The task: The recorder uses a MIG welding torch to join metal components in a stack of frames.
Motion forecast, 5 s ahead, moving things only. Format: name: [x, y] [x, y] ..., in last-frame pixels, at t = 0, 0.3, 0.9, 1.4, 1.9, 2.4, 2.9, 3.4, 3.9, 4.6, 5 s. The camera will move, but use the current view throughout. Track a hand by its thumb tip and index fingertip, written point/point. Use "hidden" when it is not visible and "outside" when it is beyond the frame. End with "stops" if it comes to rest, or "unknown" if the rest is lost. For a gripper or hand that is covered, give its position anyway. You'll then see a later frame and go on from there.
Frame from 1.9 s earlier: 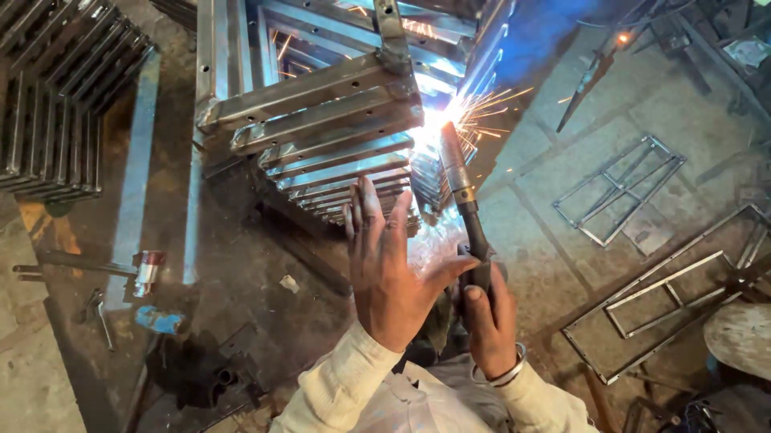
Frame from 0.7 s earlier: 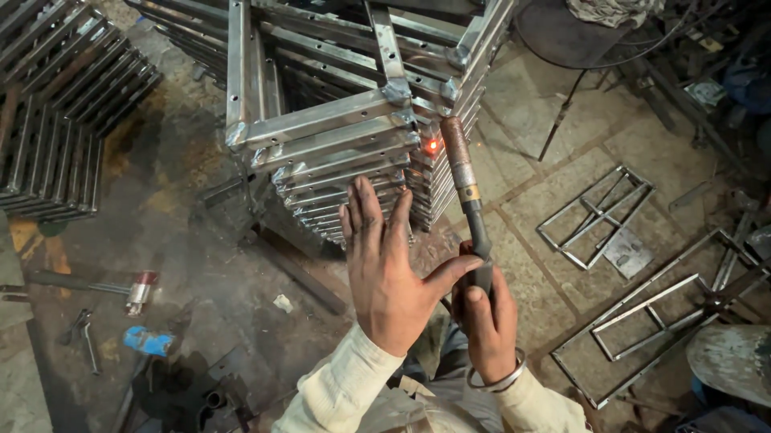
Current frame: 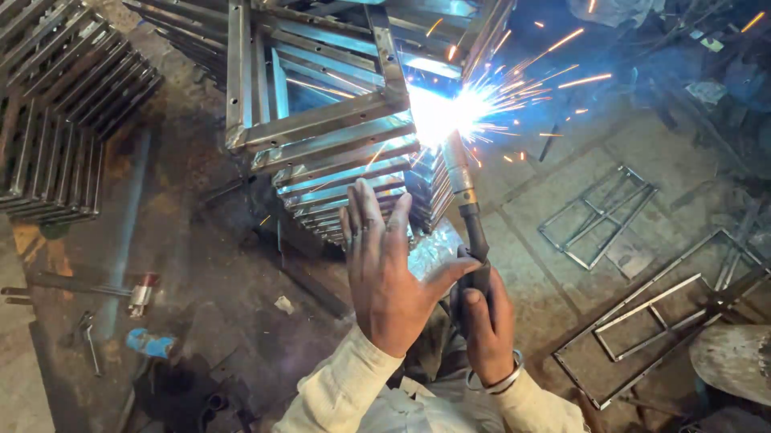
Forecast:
right hand: [471, 291]/[468, 258] [471, 290]/[465, 265] [472, 289]/[462, 267] [478, 290]/[465, 258] [476, 288]/[465, 255] [472, 287]/[465, 252] [474, 287]/[466, 248] [470, 288]/[461, 250] [472, 285]/[458, 257] [484, 277]/[476, 242] [485, 278]/[475, 249]

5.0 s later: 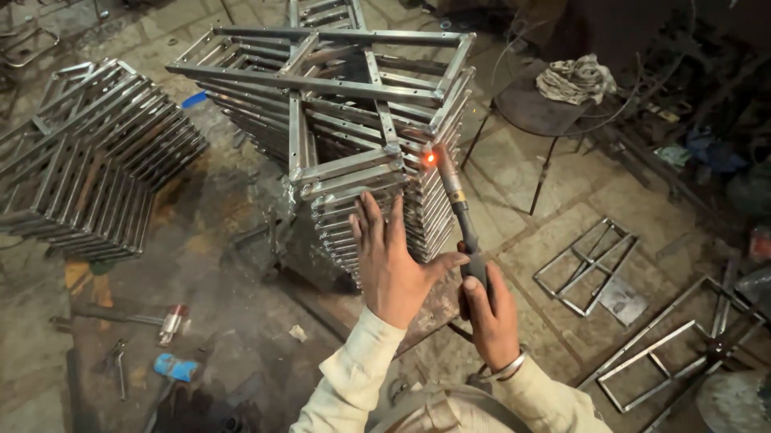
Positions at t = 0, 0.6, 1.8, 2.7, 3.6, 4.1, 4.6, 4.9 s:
MIG welding torch: [464, 223] [462, 215] [460, 214] [460, 215] [466, 193] [460, 190] stops
left hand: [466, 257]/[392, 192] [468, 256]/[392, 195] [464, 250]/[394, 192] [462, 251]/[393, 193] [470, 238]/[388, 181] stops
right hand: [470, 276]/[462, 257] [470, 272]/[463, 262] [466, 269]/[459, 259] [465, 272]/[461, 261] [472, 250]/[464, 223] [468, 248]/[458, 241] [468, 247]/[456, 236] [468, 247]/[456, 244]

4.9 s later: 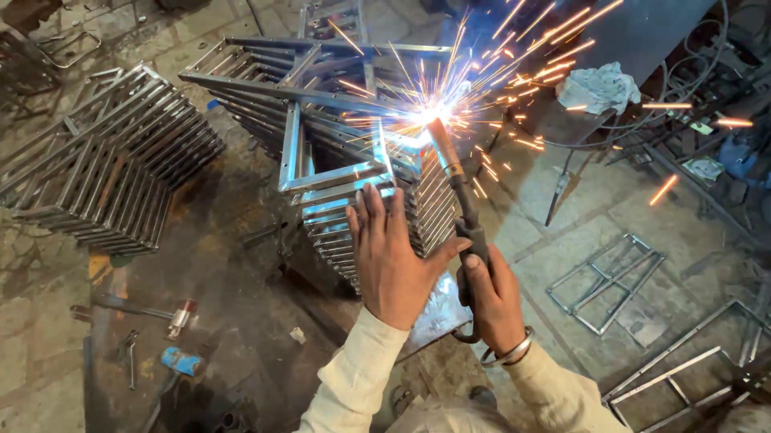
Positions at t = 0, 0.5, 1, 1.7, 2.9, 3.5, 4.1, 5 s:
MIG welding torch: [464, 198] [464, 201] [461, 202] [521, 230] [496, 295] [444, 332] [505, 301] [482, 280]
left hand: [468, 242]/[390, 186] [470, 244]/[394, 189] [466, 243]/[390, 190] [444, 273]/[385, 222] [401, 383]/[363, 347] [373, 344]/[354, 314] [443, 327]/[428, 279] [456, 295]/[388, 235]
right hand: [472, 257]/[461, 255] [473, 260]/[461, 254] [471, 258]/[460, 250] [525, 282]/[512, 271] [503, 308]/[519, 319] [460, 360]/[467, 350] [510, 353]/[494, 345] [512, 340]/[492, 330]

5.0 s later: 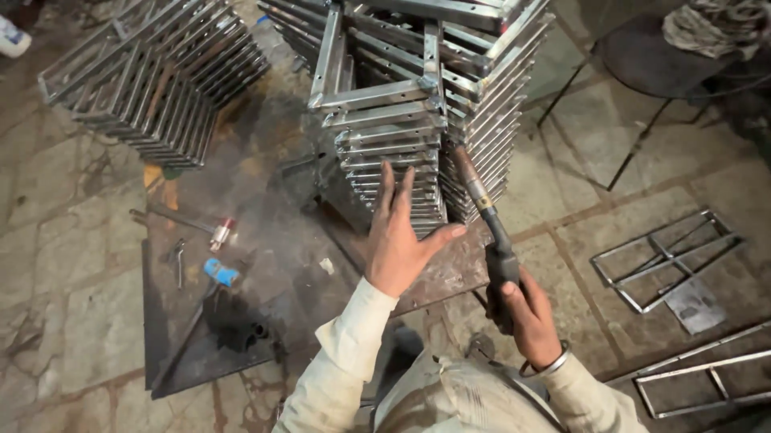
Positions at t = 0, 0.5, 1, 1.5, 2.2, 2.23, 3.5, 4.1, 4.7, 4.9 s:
MIG welding torch: [494, 225] [472, 213] [475, 193] [474, 187] [474, 185] [475, 185] [471, 190] [475, 197] [476, 195] [477, 201]
left hand: [461, 232]/[406, 166] [466, 234]/[405, 168] [467, 237]/[427, 197] [467, 235]/[426, 200] [468, 234]/[425, 202] [469, 234]/[427, 203] [466, 238]/[427, 209] [466, 239]/[423, 198] stops
right hand: [509, 283]/[495, 273] [491, 274]/[483, 253] [492, 259]/[481, 248] [490, 253]/[480, 238] [490, 252]/[481, 227] [490, 252]/[480, 224] [488, 256]/[474, 229] [492, 259]/[476, 239] [491, 261]/[481, 246] [493, 267]/[481, 254]

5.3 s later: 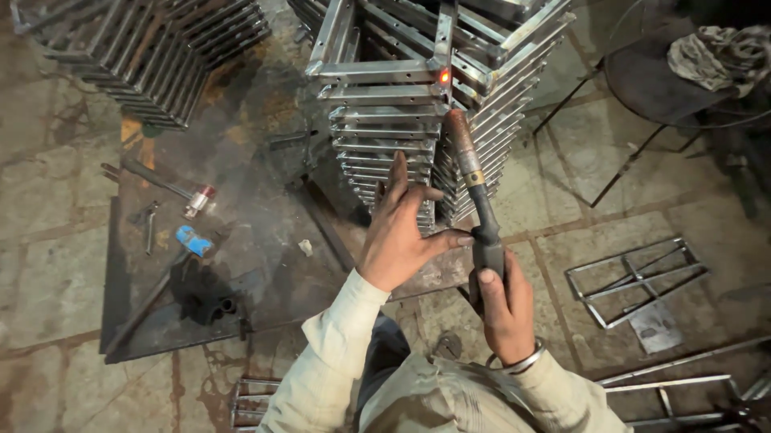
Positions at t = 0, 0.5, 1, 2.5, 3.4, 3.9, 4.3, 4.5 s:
MIG welding torch: [482, 203] [481, 209] [475, 215] stops
left hand: [466, 242]/[436, 198] [461, 248]/[431, 193] [450, 258]/[431, 195] [444, 249]/[428, 201] stops
right hand: [486, 270]/[484, 249] [475, 271]/[474, 265] [458, 274]/[461, 262] [455, 272]/[458, 262] stops

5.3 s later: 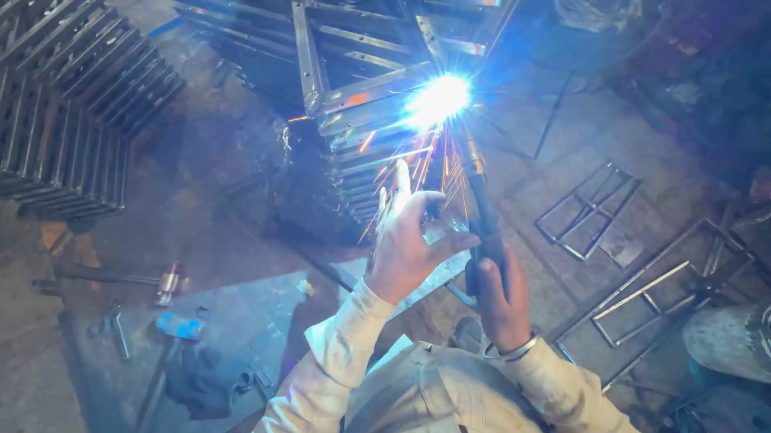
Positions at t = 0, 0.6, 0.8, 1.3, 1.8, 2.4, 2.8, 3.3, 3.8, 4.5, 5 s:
left hand: [478, 242]/[445, 203] [480, 243]/[441, 199] [477, 246]/[439, 199] [482, 242]/[445, 200] [480, 245]/[441, 203] [482, 246]/[439, 200] [488, 239]/[438, 194] [496, 236]/[439, 194] stops
right hand: [485, 260]/[480, 243] [487, 260]/[481, 243] [485, 259]/[479, 238] [488, 256]/[476, 244] [486, 258]/[476, 234] [494, 268]/[482, 250] [499, 266]/[487, 260] [508, 257]/[498, 240] [507, 254]/[495, 238] [508, 255]/[497, 235] [509, 255]/[494, 245]

